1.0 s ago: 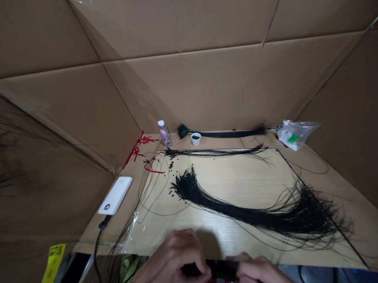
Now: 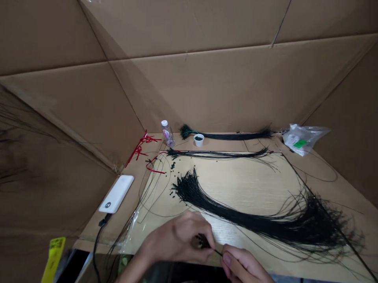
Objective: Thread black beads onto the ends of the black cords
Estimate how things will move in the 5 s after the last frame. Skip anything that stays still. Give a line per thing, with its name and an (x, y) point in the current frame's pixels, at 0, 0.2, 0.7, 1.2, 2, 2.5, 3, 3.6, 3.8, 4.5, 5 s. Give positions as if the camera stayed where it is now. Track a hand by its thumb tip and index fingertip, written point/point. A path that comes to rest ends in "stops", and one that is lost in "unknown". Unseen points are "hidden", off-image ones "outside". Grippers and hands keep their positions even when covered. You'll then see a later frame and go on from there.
small bunch of beaded black cords: (216, 251) (226, 224) (229, 199) (196, 204) (210, 247) (172, 275) (208, 254) (198, 237) (204, 246) (211, 271) (215, 226)
left hand: (213, 256)/(215, 255) (199, 178)/(202, 178) (194, 170)/(196, 172) (188, 195)/(189, 196) (202, 246)/(199, 253) (187, 270)/(181, 280) (200, 252)/(204, 254) (198, 240)/(195, 242) (200, 247)/(197, 251) (211, 277)/(207, 276) (194, 179)/(199, 179)
right hand: (222, 248)/(228, 275) (233, 230)/(235, 253) (231, 203)/(228, 222) (199, 195)/(194, 206) (217, 244)/(221, 268) unknown

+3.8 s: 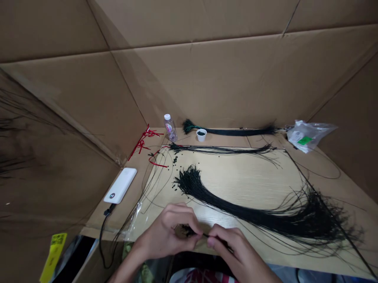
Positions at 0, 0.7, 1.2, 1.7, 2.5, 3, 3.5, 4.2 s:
small bunch of beaded black cords: (206, 235) (212, 258) (217, 217) (228, 194) (202, 223) (151, 259) (207, 254) (225, 205)
left hand: (202, 235)/(199, 239) (212, 263)/(208, 262) (196, 172)/(202, 173) (193, 168)/(194, 171) (197, 221)/(195, 230) (171, 266)/(164, 275) (200, 259)/(205, 260) (198, 172)/(201, 174)
right hand: (206, 236)/(206, 248) (217, 265)/(212, 272) (221, 220)/(218, 243) (230, 198)/(222, 212) (206, 223)/(207, 244) unknown

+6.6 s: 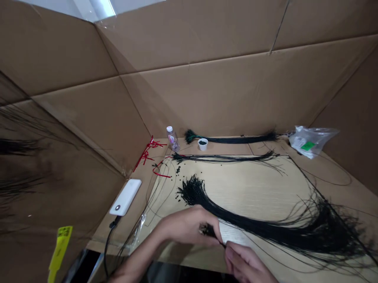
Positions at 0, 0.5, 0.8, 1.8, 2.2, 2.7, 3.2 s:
small bunch of beaded black cords: (220, 240) (237, 198) (225, 184) (212, 242) (221, 195) (192, 260) (218, 260)
left hand: (222, 249)/(222, 243) (207, 187)/(204, 190) (205, 186)/(203, 187) (203, 246)/(201, 254) (167, 195)/(167, 198) (184, 254)/(179, 263) (212, 271)/(210, 268)
right hand: (226, 244)/(226, 269) (237, 201)/(233, 215) (224, 184)/(223, 196) (220, 247)/(215, 256) (280, 206)/(290, 215) unknown

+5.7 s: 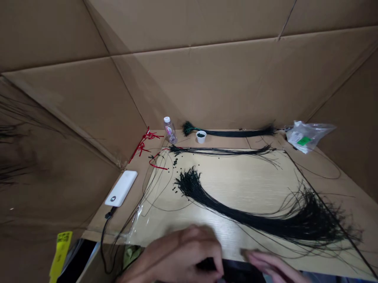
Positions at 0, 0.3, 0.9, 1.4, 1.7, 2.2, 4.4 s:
small bunch of beaded black cords: (216, 266) (213, 249) (226, 202) (188, 182) (175, 196) (181, 221) (217, 231)
left hand: (216, 277)/(215, 277) (207, 257)/(207, 251) (186, 179)/(185, 181) (172, 184)/(174, 186) (168, 197)/(173, 193) (167, 235)/(174, 245) (181, 200)/(184, 201)

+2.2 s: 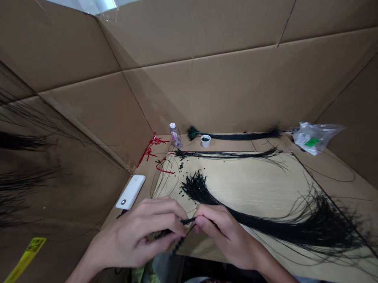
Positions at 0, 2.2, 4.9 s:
small bunch of beaded black cords: (190, 221) (225, 233) (217, 266)
left hand: (178, 233)/(184, 242) (188, 203)/(191, 204) outside/(211, 281)
right hand: (194, 217)/(198, 239) (229, 242)/(233, 268) unknown

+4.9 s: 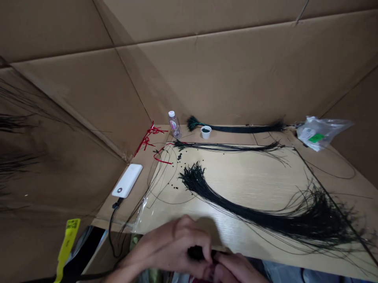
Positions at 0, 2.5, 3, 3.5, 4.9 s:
small bunch of beaded black cords: (211, 255) (183, 259) (200, 242) (221, 226) (215, 234)
left hand: (207, 271)/(205, 269) (173, 263)/(174, 268) (194, 251)/(198, 248) (201, 205)/(206, 201) (213, 245)/(210, 243)

